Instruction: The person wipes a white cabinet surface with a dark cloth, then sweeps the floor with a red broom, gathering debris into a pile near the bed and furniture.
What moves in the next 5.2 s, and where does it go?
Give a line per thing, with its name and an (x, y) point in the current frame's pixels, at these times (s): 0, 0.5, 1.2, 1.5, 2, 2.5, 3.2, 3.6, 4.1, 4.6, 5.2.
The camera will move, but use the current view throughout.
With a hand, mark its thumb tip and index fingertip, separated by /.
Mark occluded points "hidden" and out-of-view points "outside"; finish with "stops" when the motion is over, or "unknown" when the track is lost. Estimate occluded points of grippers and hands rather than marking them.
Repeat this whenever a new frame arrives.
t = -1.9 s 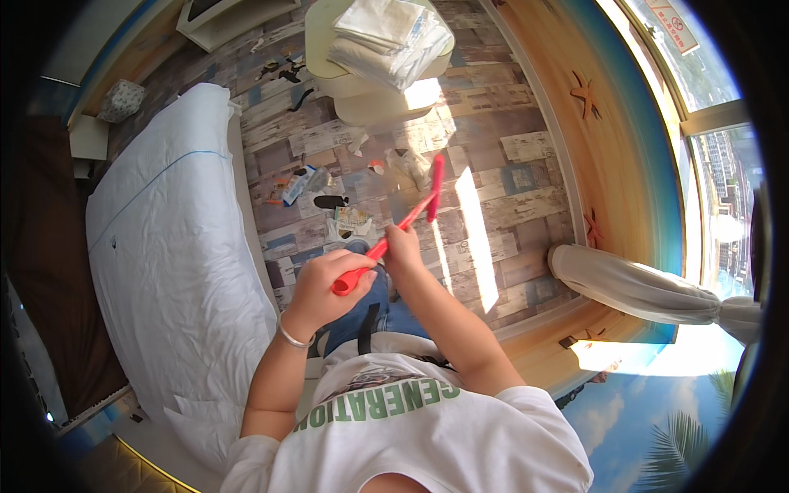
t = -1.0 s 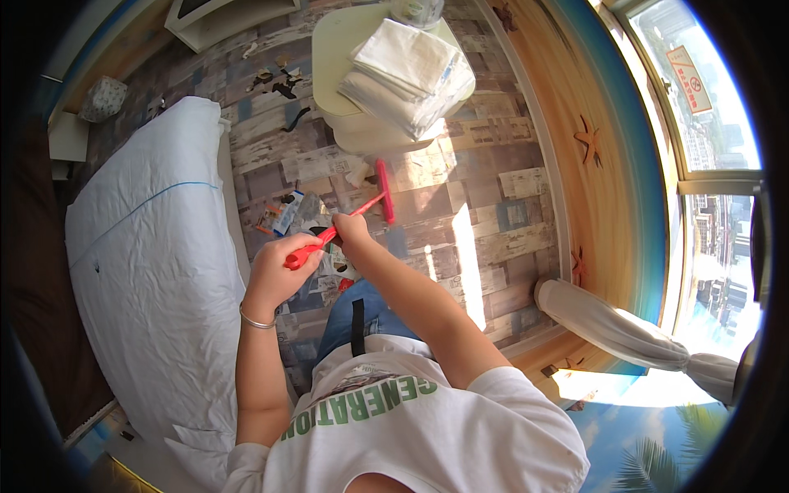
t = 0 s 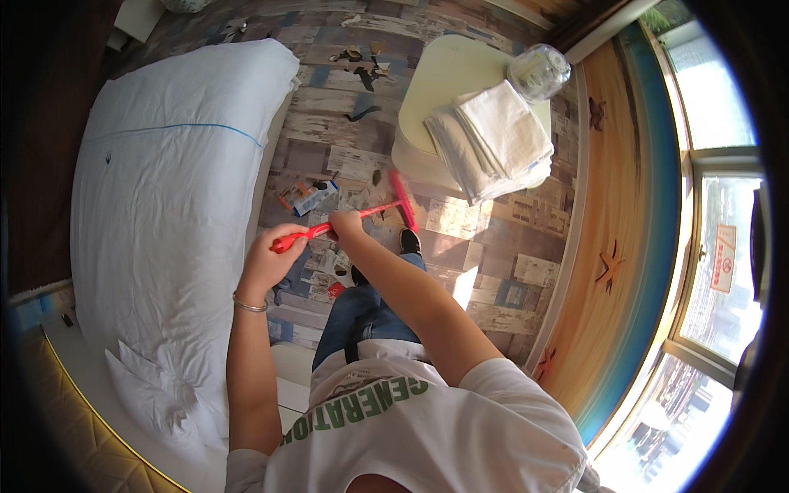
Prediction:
red broom: (364, 213) (353, 190) (323, 307) (355, 332) (343, 269) (342, 287) (372, 154) (371, 86) (292, 141) (320, 89) (314, 119)
litter of wrappers and scraps: (327, 203) (327, 203) (327, 203) (327, 203) (315, 227) (325, 144) (325, 144) (319, 130) (310, 109) (316, 66) (313, 36)
left hand: (301, 240)/(303, 233) (330, 247)/(319, 235) (351, 272)/(332, 276) (366, 291)/(363, 296) (373, 217)/(373, 227) (382, 241)/(376, 245) (411, 129)/(401, 134) (417, 84)/(408, 90) (342, 132)/(338, 134) (368, 95)/(366, 99) (368, 123)/(361, 129)
right hand: (328, 212)/(333, 215) (343, 216)/(329, 206) (334, 275)/(342, 272) (355, 291)/(356, 287) (371, 252)/(369, 245) (395, 225)/(392, 228) (406, 110)/(401, 109) (421, 71)/(414, 67) (344, 95)/(347, 98) (367, 67)/(369, 71) (361, 80)/(361, 83)

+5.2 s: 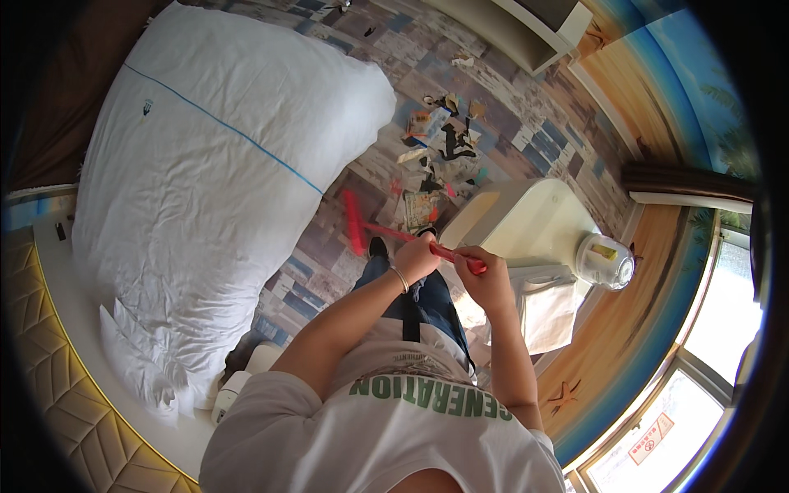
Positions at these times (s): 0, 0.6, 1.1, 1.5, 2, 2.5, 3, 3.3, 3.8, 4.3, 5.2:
red broom: (396, 234) (461, 174) (462, 147) (478, 110) (441, 156) (404, 183) (440, 98) (444, 83) (415, 156) (434, 88) (485, 100)
litter of wrappers and scraps: (438, 150) (461, 129) (473, 123) (469, 113) (469, 113) (469, 113) (488, 77) (488, 28) (488, 28) (482, 34) (494, 29)
left hand: (441, 247)/(432, 246) (491, 195)/(477, 195) (486, 178)/(474, 175) (486, 148)/(472, 141) (410, 135)/(416, 134) (407, 149)/(409, 152) (414, 42)/(419, 43) (407, 35)/(417, 34) (421, 109)/(424, 115) (428, 49)/(430, 50) (463, 58)/(462, 58)
right hand: (464, 256)/(461, 252) (520, 207)/(520, 201) (490, 182)/(495, 172) (488, 153)/(478, 155) (422, 159)/(418, 160) (405, 198)/(403, 200) (414, 97)/(411, 100) (420, 92)/(417, 94) (415, 174)/(405, 174) (429, 102)/(425, 106) (454, 107)/(449, 113)

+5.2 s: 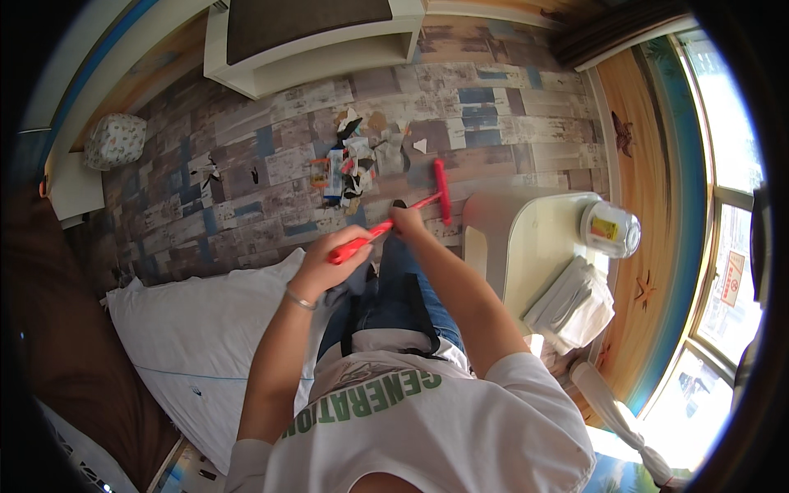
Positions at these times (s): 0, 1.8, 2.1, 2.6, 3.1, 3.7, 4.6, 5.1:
red broom: (412, 208) (366, 220) (270, 227) (293, 174) (373, 123) (248, 139) (324, 97) (260, 120)
litter of wrappers and scraps: (355, 158) (355, 158) (259, 205) (253, 200) stops
left hand: (367, 249)/(366, 242) (328, 272)/(327, 260) (232, 279)/(230, 272) (260, 249)/(253, 237) (340, 150)/(338, 146) (232, 171)/(225, 160) (277, 121)/(275, 116) (219, 159)/(215, 151)
right hand: (389, 210)/(391, 219) (364, 231)/(369, 230) (273, 238)/(276, 236) (300, 187)/(310, 181) (374, 138)/(377, 142) (260, 165)/(264, 168) (326, 125)/(338, 127) (277, 143)/(281, 145)

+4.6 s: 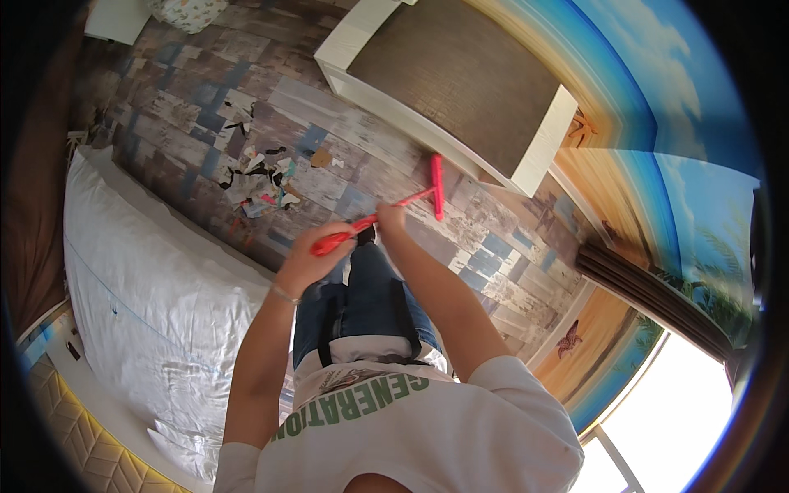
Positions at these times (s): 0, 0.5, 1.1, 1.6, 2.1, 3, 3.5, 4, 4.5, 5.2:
red broom: (397, 206) (334, 200) (227, 168) (268, 147) (179, 137) (272, 269) (199, 202) (205, 239) (192, 207) (153, 178)
litter of wrappers and scraps: (261, 180) (261, 180) (248, 179) (246, 185) (246, 185) (246, 185) (230, 170) (251, 124) stops
left hand: (352, 243)/(352, 232) (282, 262)/(281, 246) (184, 225)/(182, 212) (231, 203)/(228, 188) (200, 150)/(182, 139) (278, 228)/(278, 236) (210, 153)/(209, 159) (216, 195)/(215, 201) (201, 149)/(202, 156) (172, 139)/(170, 144)
right hand: (375, 204)/(382, 210) (326, 201)/(328, 204) (234, 178)/(238, 176) (274, 156)/(279, 156) (209, 145)/(202, 140) (236, 246)/(237, 241) (166, 177)/(164, 179) (176, 199)/(178, 200) (174, 154)/(176, 156) (147, 140)/(147, 142)

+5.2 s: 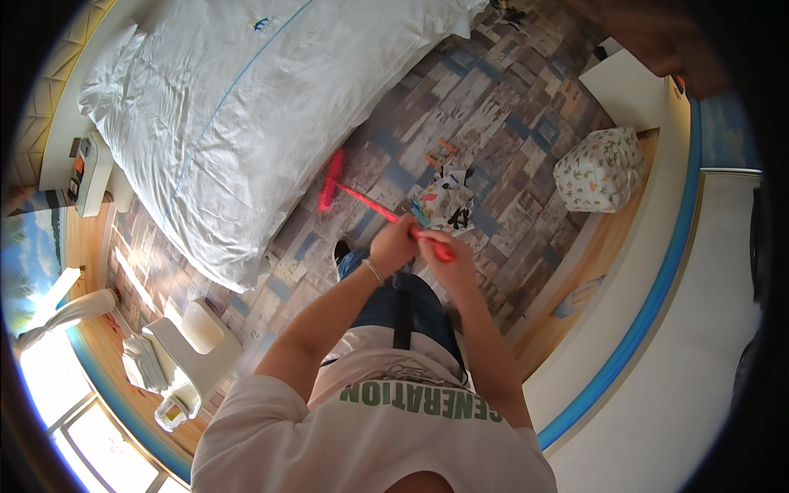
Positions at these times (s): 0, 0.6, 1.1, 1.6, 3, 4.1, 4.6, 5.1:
red broom: (382, 211) (480, 157) (436, 113) (512, 80) (527, 7) outside outside outside
litter of wrappers and scraps: (445, 200) (446, 198) (442, 181) stops
left hand: (420, 235)/(416, 226) (506, 197)/(504, 190) (471, 150)/(464, 145) (536, 119)/(533, 111) (550, 34)/(545, 33) outside outside outside
right hand: (424, 241)/(423, 233) (519, 196)/(517, 185) (485, 133)/(485, 126) (546, 95)/(548, 87) (563, 6)/(561, 4) outside outside outside

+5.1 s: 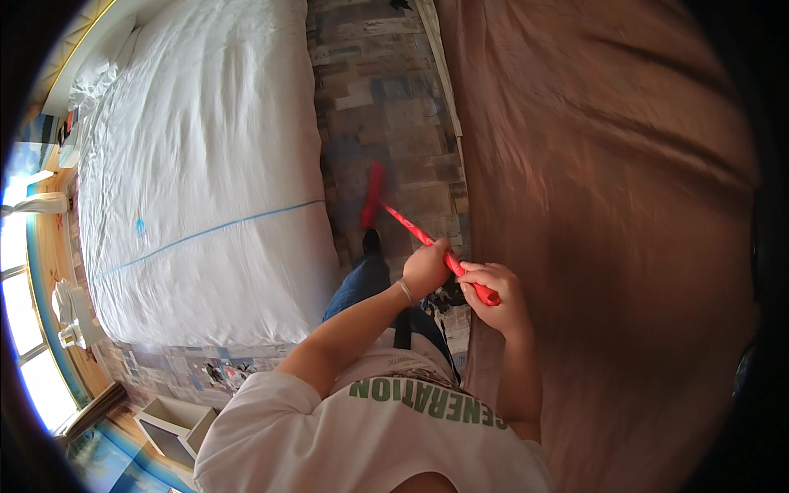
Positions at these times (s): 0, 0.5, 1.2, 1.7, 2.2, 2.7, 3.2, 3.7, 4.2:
red broom: (417, 232) (385, 177) (359, 105) (383, 34) (366, 13) (324, 7) outside outside outside
left hand: (455, 255)/(444, 252) (422, 201)/(415, 193) (389, 130)/(384, 127) (415, 60)/(406, 62) (400, 31)/(393, 36) (353, 25)/(348, 28) outside outside outside
right hand: (463, 282)/(465, 276) (425, 190)/(425, 185) (398, 98)/(396, 95) (419, 25)/(418, 22) outside outside outside outside outside

